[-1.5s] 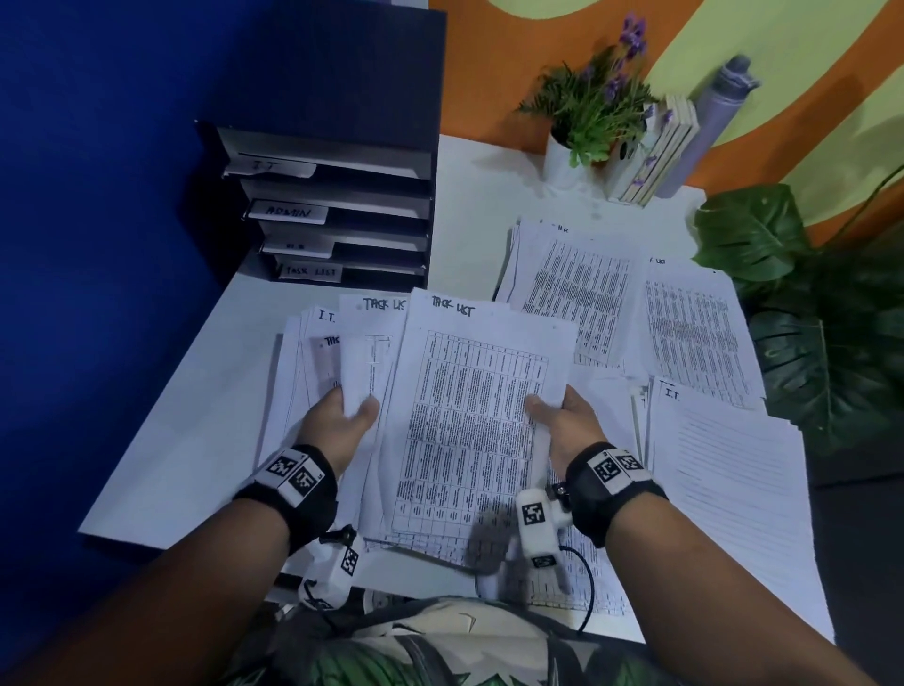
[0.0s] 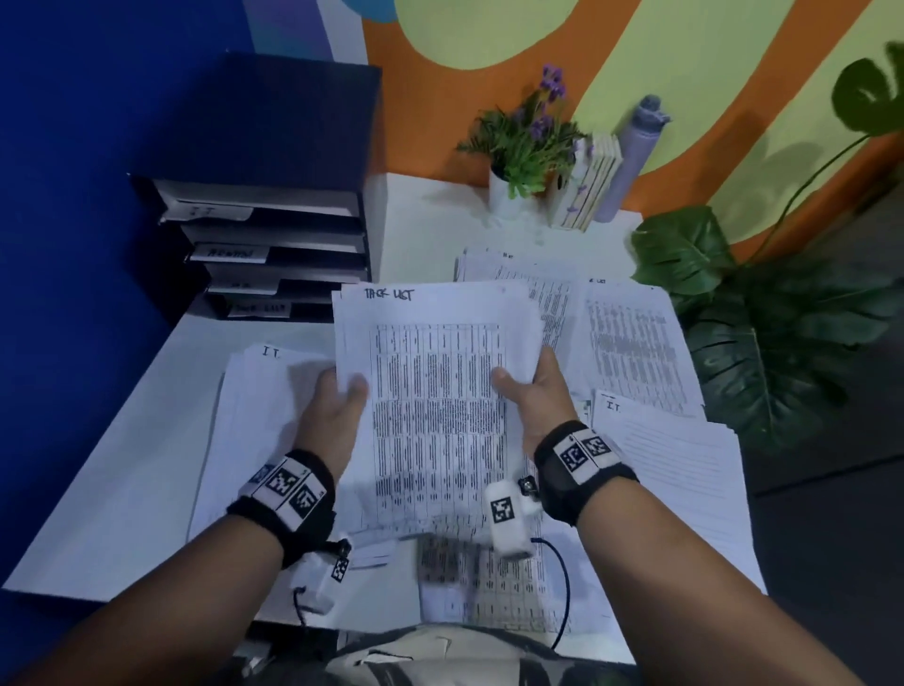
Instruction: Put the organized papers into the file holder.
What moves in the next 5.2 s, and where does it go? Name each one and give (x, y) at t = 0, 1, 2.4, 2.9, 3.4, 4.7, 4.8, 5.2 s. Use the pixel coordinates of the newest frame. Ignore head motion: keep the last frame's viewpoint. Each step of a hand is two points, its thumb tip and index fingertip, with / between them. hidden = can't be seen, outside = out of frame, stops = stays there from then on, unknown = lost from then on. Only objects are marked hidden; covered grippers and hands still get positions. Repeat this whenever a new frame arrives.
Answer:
bunch of Task List papers: (435, 410) (674, 326) (642, 334) stops
I.T. sheet: (268, 431) (268, 431) (373, 462) (388, 450) (427, 435) (498, 436) (551, 444) (668, 503)
bunch of Task List papers: hidden hidden hidden (290, 447) (330, 436) (387, 429) (412, 428) (473, 445)
left hand: (362, 373)/(353, 359) (365, 436)/(335, 400) (337, 492)/(319, 442) (304, 454)/(277, 420) (293, 420)/(273, 392) (340, 431)/(333, 402) (352, 427)/(344, 400) (407, 442)/(398, 414)
right hand: (492, 370)/(513, 341) (740, 374)/(735, 373) (420, 445)/(425, 435) (433, 425)/(446, 420) (475, 430)/(475, 421) (586, 438)/(591, 412) (628, 448)/(625, 424) (747, 499)/(720, 485)

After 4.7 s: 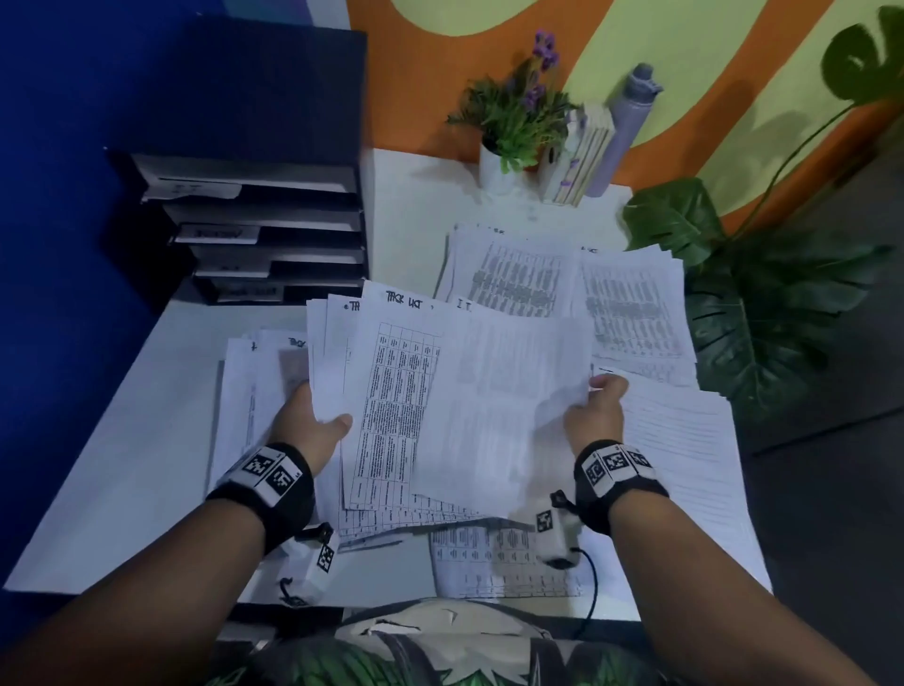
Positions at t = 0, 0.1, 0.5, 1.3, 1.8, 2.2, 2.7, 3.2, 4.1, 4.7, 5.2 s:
I.T. sheet: (501, 413) (555, 418) (667, 469) (682, 471) stops
bunch of Task List papers: (393, 410) (417, 407) (473, 422) (499, 436) (499, 440) (494, 458) (518, 318) (546, 328) (494, 489) (553, 420) (498, 487)
left hand: (346, 414)/(336, 385) (358, 409)/(347, 382) (414, 422)/(403, 395) (419, 425)/(397, 410) (418, 419)/(404, 407) (440, 420)/(426, 407) (480, 330)/(461, 317) (464, 352)/(456, 318) (344, 464)/(286, 416) stops
right hand: (590, 411)/(594, 385) (631, 418)/(628, 395) (743, 462)/(717, 450) (606, 415)/(628, 426) (593, 417)/(600, 429) (574, 420)/(576, 419) (604, 347)/(633, 303) (619, 338)/(626, 327) (534, 449)/(531, 442) (634, 419)/(629, 410) (550, 452)/(556, 428)

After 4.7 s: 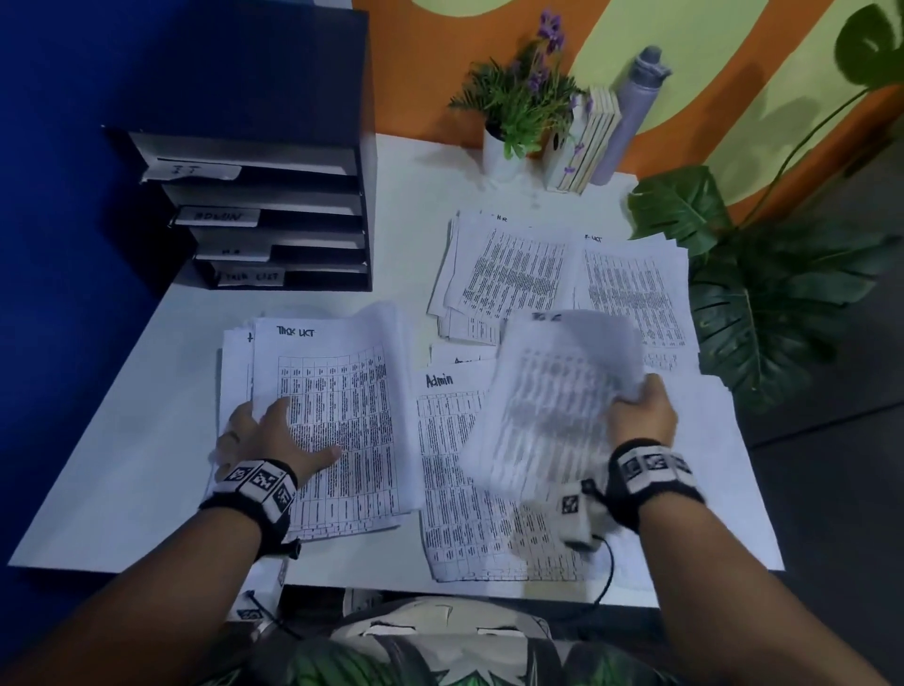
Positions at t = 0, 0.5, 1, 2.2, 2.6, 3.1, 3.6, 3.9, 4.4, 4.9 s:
bunch of Task List papers: (554, 407) (497, 473) (507, 441) (649, 283) (634, 297) stops
bunch of Task List papers: (335, 421) (335, 421) (335, 421) (335, 421) (335, 421) (364, 432) (364, 417) (380, 419) (392, 414) (397, 415)
left hand: (343, 449)/(287, 403) (344, 451)/(289, 402) (373, 400)/(325, 352) (392, 379)/(367, 342) (315, 424)/(270, 390) (339, 456)/(286, 406) (307, 429)/(296, 406) (296, 428)/(284, 420) (297, 411)/(276, 398) (295, 420)/(264, 382)
right hand: (635, 406)/(630, 397) (549, 438)/(556, 415) (577, 391)/(573, 383) (711, 326)/(697, 304) (610, 315)/(599, 300) (416, 406)/(435, 389) (434, 394)/(453, 378) (458, 400)/(465, 402) (478, 409)/(489, 409) (468, 406)/(480, 402)

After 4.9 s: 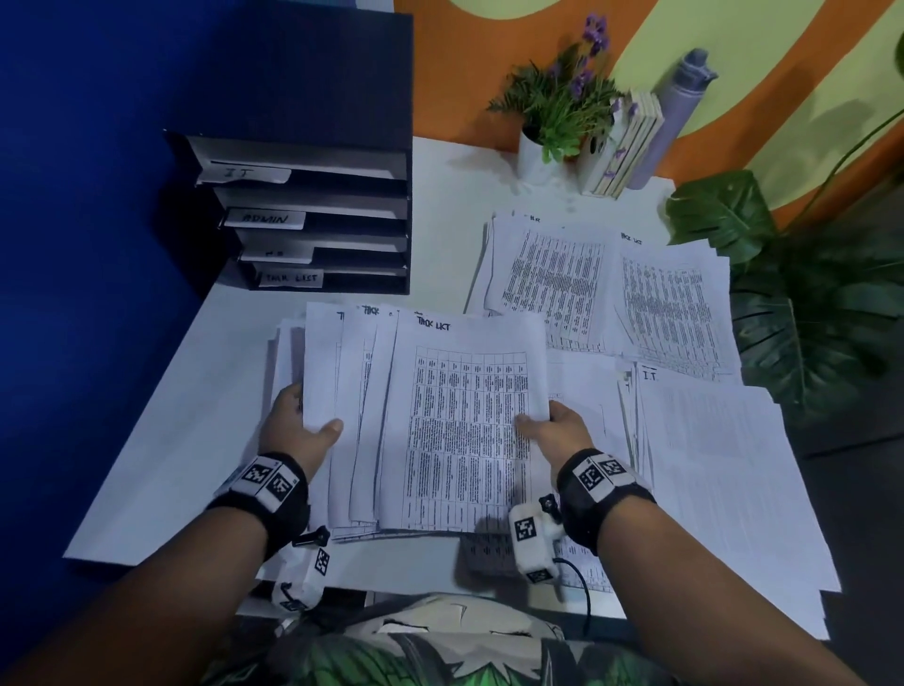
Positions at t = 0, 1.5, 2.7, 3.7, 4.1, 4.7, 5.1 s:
bunch of Task List papers: (441, 421) (447, 429) (479, 318) (680, 301) stops
bunch of H.R. papers: hidden hidden (414, 415) (414, 415) (414, 415) (431, 423) (431, 434)
left hand: (338, 422)/(308, 384) (336, 408)/(329, 396) (423, 327)/(412, 312) (373, 419)/(326, 391) (388, 458)/(351, 421) (349, 412)/(331, 396) (348, 441)/(339, 409)
right hand: (509, 413)/(520, 410) (531, 427)/(531, 416) (595, 364)/(589, 339) (623, 335)/(607, 320) (459, 418)/(463, 406) (485, 408)/(497, 397) (510, 410)/(528, 398)

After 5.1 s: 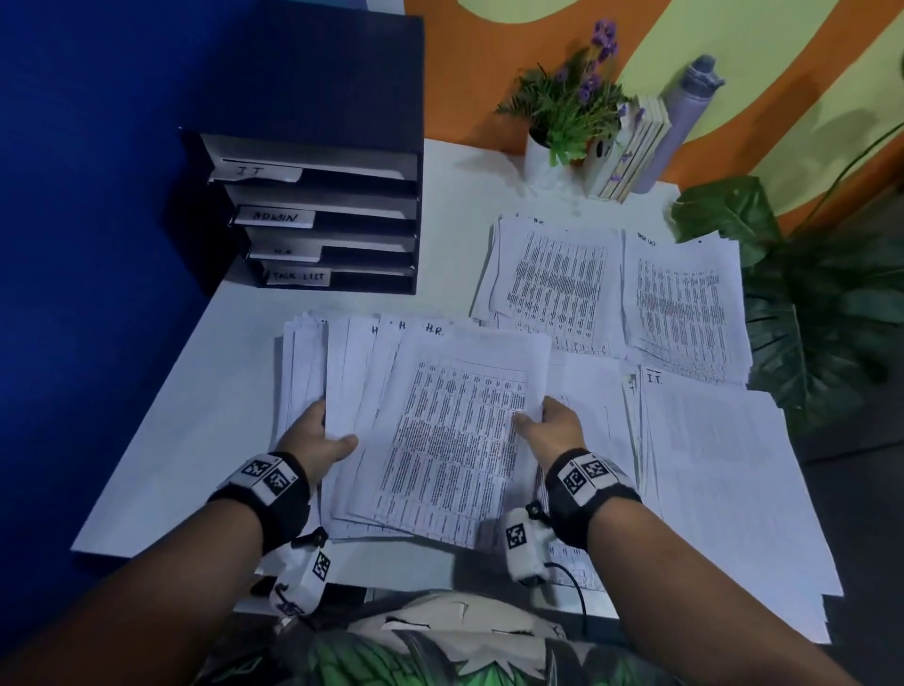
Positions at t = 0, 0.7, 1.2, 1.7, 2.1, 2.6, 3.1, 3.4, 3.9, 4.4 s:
bunch of H.R. papers: (441, 431) (460, 425) (459, 440) (462, 437) (461, 440) (462, 429) (459, 423) (446, 334) (562, 273) (560, 284)
left hand: (355, 438)/(345, 406) (351, 421)/(328, 368) (386, 409)/(365, 411) (356, 415)/(332, 368) (365, 386)/(361, 391) (374, 406)/(342, 422) (391, 406)/(369, 380) (370, 338)/(358, 303) (382, 404)/(363, 361) (382, 444)/(344, 401)
right hand: (516, 410)/(533, 399) (541, 413)/(560, 401) (525, 420)/(529, 412) (545, 423)/(562, 424) (524, 414)/(547, 423) (542, 404)/(561, 410) (519, 389)/(530, 362) (509, 378)/(518, 351) (607, 303)/(622, 295) (533, 339)/(534, 321)

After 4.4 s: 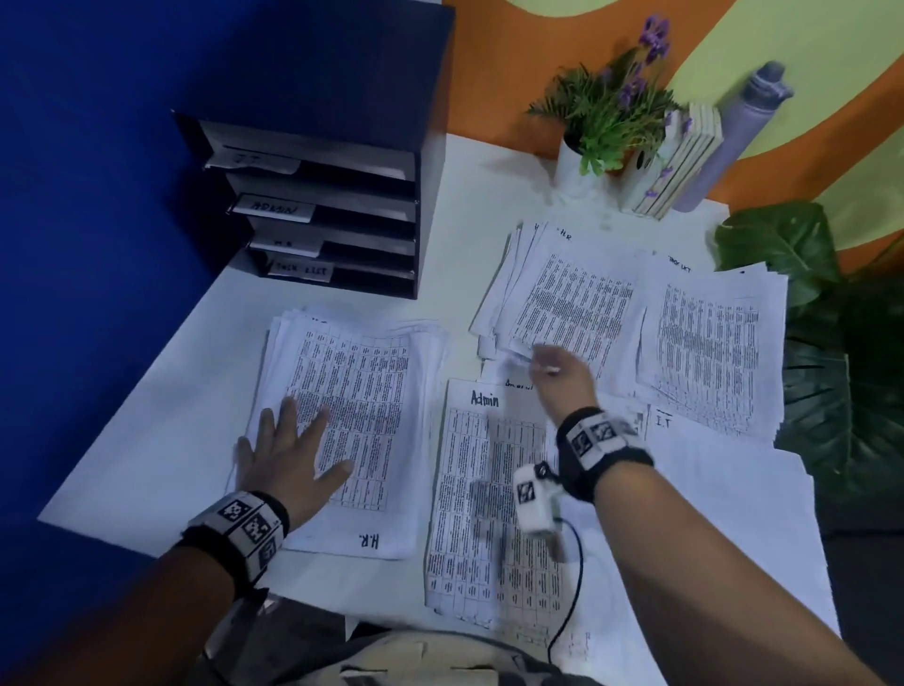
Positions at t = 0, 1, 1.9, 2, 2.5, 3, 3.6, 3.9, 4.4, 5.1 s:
H.R. sheet: (350, 431) (391, 396) (386, 428) (387, 430) (418, 407) (432, 450) (485, 446) (499, 437) (487, 399) (593, 306)
bunch of Admin papers: hidden (151, 512) (151, 512) (148, 473) (171, 444) (247, 441) (323, 428) (368, 462) (387, 369) (489, 399)
left hand: (351, 456)/(321, 405) (315, 387)/(302, 305) (306, 447)/(301, 456) (299, 438)/(296, 422) (331, 408)/(323, 410) (329, 430)/(326, 410) (372, 411)/(359, 399) (405, 431)/(401, 410) (366, 376)/(352, 372) (373, 404)/(358, 392)
right hand: (528, 364)/(533, 344) (463, 372)/(451, 361) (436, 434)/(471, 410) (438, 430)/(458, 432) (479, 435)/(481, 425) (492, 438)/(503, 439) (547, 444)/(550, 451) (573, 428)/(582, 454) (559, 452)/(550, 438) (628, 353)/(626, 316)

